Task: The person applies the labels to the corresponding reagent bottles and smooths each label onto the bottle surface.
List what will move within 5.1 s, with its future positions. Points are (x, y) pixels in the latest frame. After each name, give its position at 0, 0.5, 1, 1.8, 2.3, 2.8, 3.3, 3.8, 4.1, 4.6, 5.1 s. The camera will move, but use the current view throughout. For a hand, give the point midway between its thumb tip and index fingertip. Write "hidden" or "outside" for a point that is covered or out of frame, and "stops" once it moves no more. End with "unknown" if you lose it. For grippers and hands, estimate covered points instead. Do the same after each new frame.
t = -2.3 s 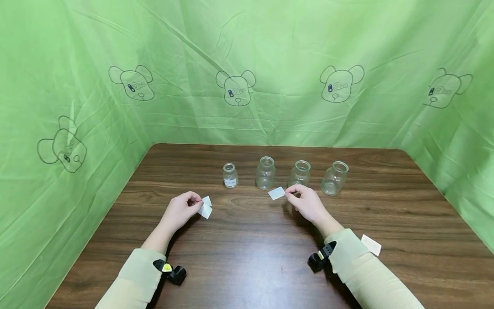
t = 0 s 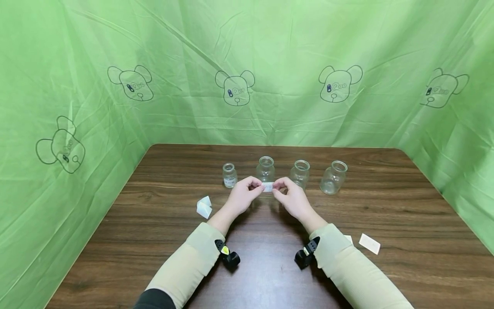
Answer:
left hand: (262, 188) (261, 185) (259, 185) (258, 182) (258, 176) stops
right hand: (272, 189) (271, 184) (270, 185) (271, 183) (272, 176) (269, 173) (272, 174) (272, 179) (271, 176) stops

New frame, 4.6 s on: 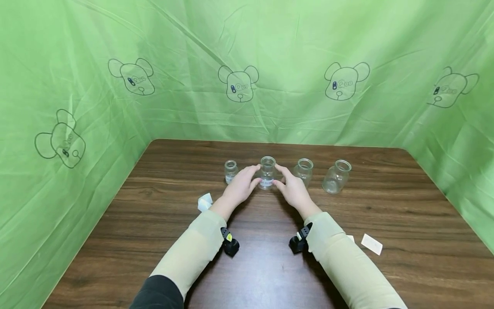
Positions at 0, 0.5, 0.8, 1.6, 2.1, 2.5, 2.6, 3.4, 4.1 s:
white sticker label: (350, 238) (350, 238) (350, 238) (350, 238) (350, 238) (350, 238) (350, 238) (346, 229) (343, 225)
left hand: (260, 173) (259, 172) (256, 173) (245, 181) (232, 184) (229, 186) (228, 186) (226, 187) (233, 187)
right hand: (273, 173) (274, 172) (275, 175) (307, 191) (328, 206) (338, 220) (340, 225) stops

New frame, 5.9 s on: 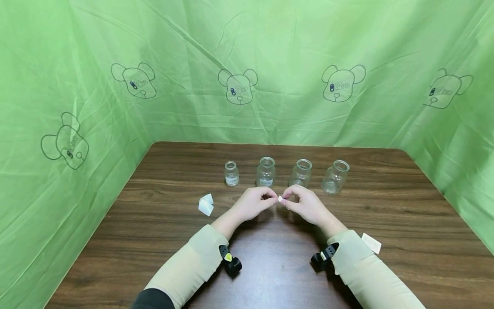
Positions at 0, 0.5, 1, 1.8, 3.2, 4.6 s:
white sticker label: (281, 199) (278, 200) (278, 199) (277, 198) (289, 196) (294, 196)
white label backing paper: hidden hidden hidden (273, 196) (235, 197) (198, 209)
left hand: (277, 200) (275, 201) (275, 201) (267, 201) (226, 201) (191, 202)
right hand: (281, 201) (278, 202) (277, 201) (285, 199) (299, 198) (303, 198)

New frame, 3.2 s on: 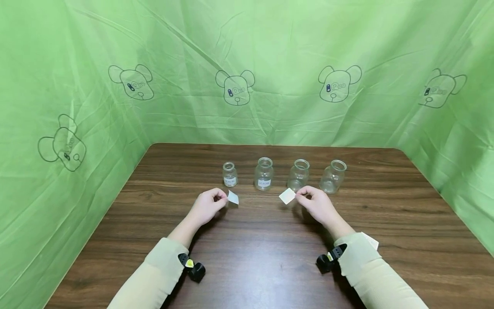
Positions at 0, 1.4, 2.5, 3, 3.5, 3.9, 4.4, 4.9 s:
white label backing paper: (233, 197) (197, 210) stops
left hand: (224, 201) (189, 203) (235, 192) (268, 197) (282, 201) (283, 199) (286, 201) (288, 197)

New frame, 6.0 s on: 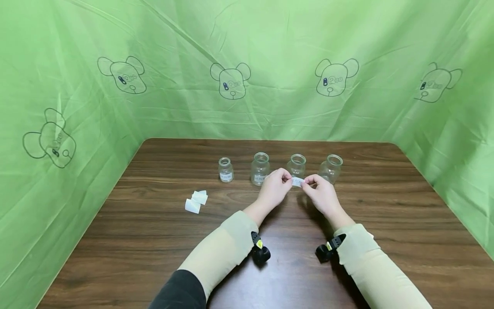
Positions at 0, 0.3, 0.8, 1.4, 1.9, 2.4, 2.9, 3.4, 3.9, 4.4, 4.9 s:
right hand: (303, 185) (302, 185) (302, 184) (303, 183) (303, 182) (302, 170) (303, 172) stops

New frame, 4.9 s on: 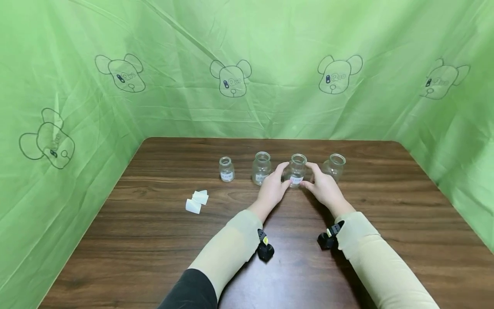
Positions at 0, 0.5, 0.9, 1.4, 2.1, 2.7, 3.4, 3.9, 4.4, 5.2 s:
white sticker label: (369, 237) (369, 237) (369, 237) (369, 237) (369, 237) (362, 226) (353, 215) (330, 204) (307, 198) (285, 195)
left hand: (289, 172) (287, 177) (285, 183) (271, 187) (260, 191) (254, 192) (256, 192) (257, 194) (263, 195) (275, 195)
right hand: (303, 174) (306, 174) (313, 180) (327, 196) (357, 220) (359, 222) (350, 215) (328, 205) (305, 199) (282, 195)

